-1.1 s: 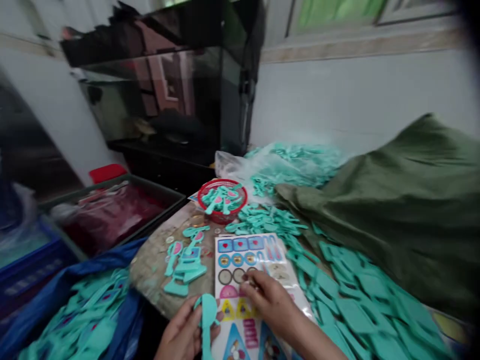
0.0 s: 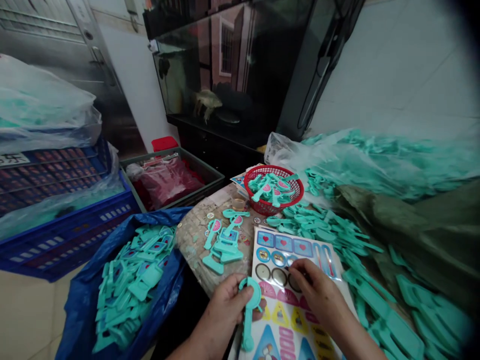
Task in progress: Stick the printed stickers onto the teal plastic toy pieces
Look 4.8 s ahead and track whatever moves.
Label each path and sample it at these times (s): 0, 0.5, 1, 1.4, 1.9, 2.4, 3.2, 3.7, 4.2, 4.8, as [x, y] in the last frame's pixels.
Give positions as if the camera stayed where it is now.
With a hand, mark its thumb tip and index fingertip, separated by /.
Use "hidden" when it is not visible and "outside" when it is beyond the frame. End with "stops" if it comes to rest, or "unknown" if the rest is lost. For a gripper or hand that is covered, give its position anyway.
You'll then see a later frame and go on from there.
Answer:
teal plastic toy piece with round head: [250, 306] [247, 312] [248, 313] [249, 313] [249, 314] [248, 314] [248, 314] [249, 309] [259, 316] [259, 316]
pink semicircle sticker: [268, 290] [268, 290] [268, 290] [268, 290] [265, 289] [264, 287] [263, 287] [279, 287] [265, 304] [259, 303]
left hand: [256, 286]/[257, 286] [254, 292]/[257, 290] [258, 292]/[260, 288] [259, 291]/[260, 290] [259, 293]/[261, 290] [260, 292]/[262, 288] [259, 290]/[260, 288] [251, 287]/[257, 286] [251, 296]/[256, 287] [251, 301]/[254, 292]
right hand: [289, 269]/[289, 275] [278, 278]/[278, 288] [274, 281]/[274, 290] [273, 279]/[274, 287] [273, 280]/[274, 286] [270, 281]/[272, 289] [267, 281]/[272, 286] [282, 279]/[289, 293] [272, 297]/[279, 312] [265, 299]/[275, 310]

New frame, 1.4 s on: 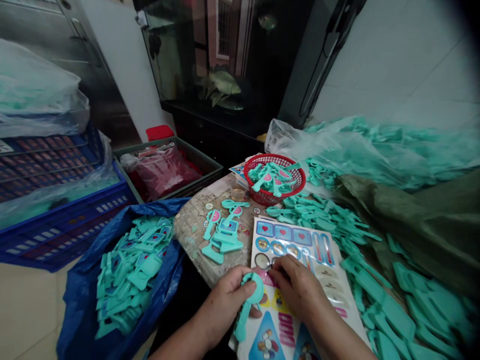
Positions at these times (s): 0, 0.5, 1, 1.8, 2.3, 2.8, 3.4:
teal plastic toy piece with round head: [248, 300] [249, 302] [248, 302] [248, 301] [249, 297] [258, 303] [258, 304]
pink semicircle sticker: [263, 277] [264, 277] [263, 276] [263, 276] [279, 276] [265, 293] [260, 291]
left hand: [259, 281]/[260, 279] [260, 283]/[262, 280] [261, 282]/[262, 278] [260, 280]/[261, 277] [252, 277]/[257, 275] [252, 287]/[257, 277] [252, 291]/[255, 282]
right hand: [273, 268]/[274, 276] [273, 269]/[273, 275] [270, 271]/[272, 278] [267, 270]/[272, 275] [283, 269]/[289, 282] [273, 287]/[280, 300] [266, 289]/[276, 299]

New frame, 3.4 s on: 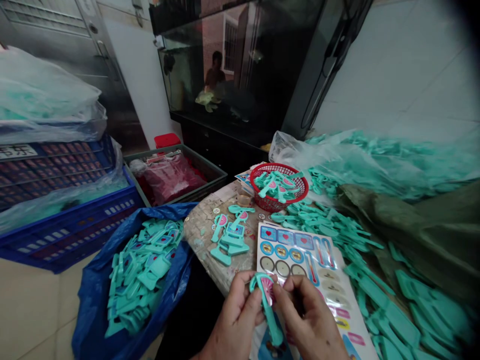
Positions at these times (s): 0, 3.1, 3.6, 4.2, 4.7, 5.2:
teal plastic toy piece with round head: [265, 303] [213, 219] stops
teal plastic toy piece with round head: hidden hidden [367, 263] [271, 311] [268, 302] [269, 303]
pink semicircle sticker: [267, 290] [219, 215] stops
right hand: [274, 285]/[283, 295] [400, 284]/[404, 298] [381, 278]/[379, 285] [317, 298]/[304, 296] [302, 279]/[301, 286] [299, 278]/[310, 290]

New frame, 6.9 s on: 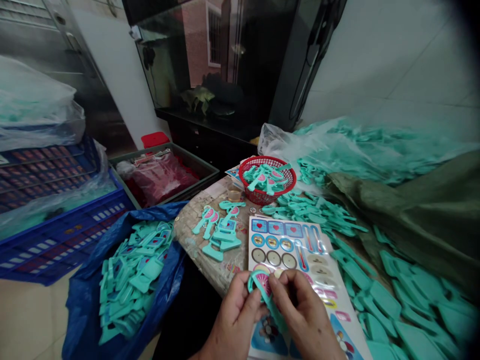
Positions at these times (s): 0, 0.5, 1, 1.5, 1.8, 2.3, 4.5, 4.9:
teal plastic toy piece with round head: [266, 296] [266, 295] [258, 306] [224, 237] stops
pink semicircle sticker: [263, 282] [262, 282] [242, 253] [226, 230] stops
left hand: [260, 286]/[262, 275] [260, 286]/[262, 275] [262, 293]/[261, 299] [221, 216]/[219, 214] [220, 224]/[216, 216] [236, 268]/[241, 259] [263, 285]/[264, 277] [273, 284]/[276, 276]
right hand: [272, 280]/[278, 289] [270, 280]/[275, 289] [274, 288]/[287, 289] [400, 273]/[405, 290] [396, 278]/[407, 283] unknown

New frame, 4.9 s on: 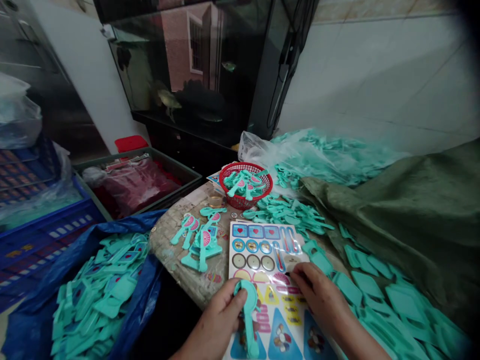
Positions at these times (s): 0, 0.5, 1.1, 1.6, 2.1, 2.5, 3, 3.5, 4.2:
teal plastic toy piece with round head: [249, 311] [256, 305] [256, 307] [253, 302] [251, 302] [248, 301] [247, 299] [248, 299] [244, 300]
pink semicircle sticker: [279, 280] [278, 280] [277, 281] [284, 284] [252, 289] [248, 288] stops
left hand: [251, 288]/[255, 280] [259, 284]/[262, 280] [261, 284]/[263, 284] [253, 281]/[256, 276] [245, 290]/[247, 275] [243, 297]/[246, 277] stops
right hand: [292, 273]/[291, 280] [280, 275]/[283, 280] [281, 274]/[287, 279] [288, 278]/[295, 291] [261, 284]/[266, 299] [258, 286]/[263, 298] [255, 288]/[262, 298] [256, 289]/[261, 297] [252, 291]/[260, 300]

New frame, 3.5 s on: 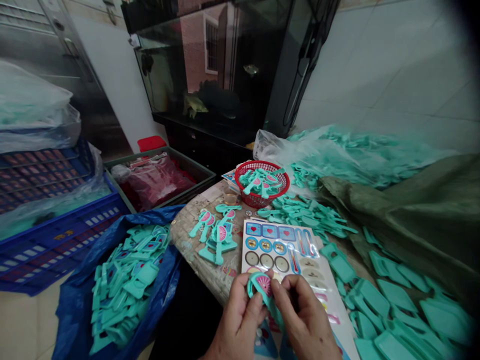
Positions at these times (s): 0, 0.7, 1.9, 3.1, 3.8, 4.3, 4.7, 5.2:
teal plastic toy piece with round head: [265, 293] [261, 294] [256, 295] [251, 317] stops
pink semicircle sticker: [264, 284] [261, 285] [254, 284] [259, 303] [255, 301] stops
left hand: [260, 292]/[262, 275] [259, 291]/[263, 275] [255, 287]/[259, 279] [251, 297]/[257, 293] stops
right hand: [273, 285]/[278, 294] [269, 286]/[277, 296] [267, 300]/[262, 287] [261, 299]/[264, 314] [260, 303]/[261, 317] stops

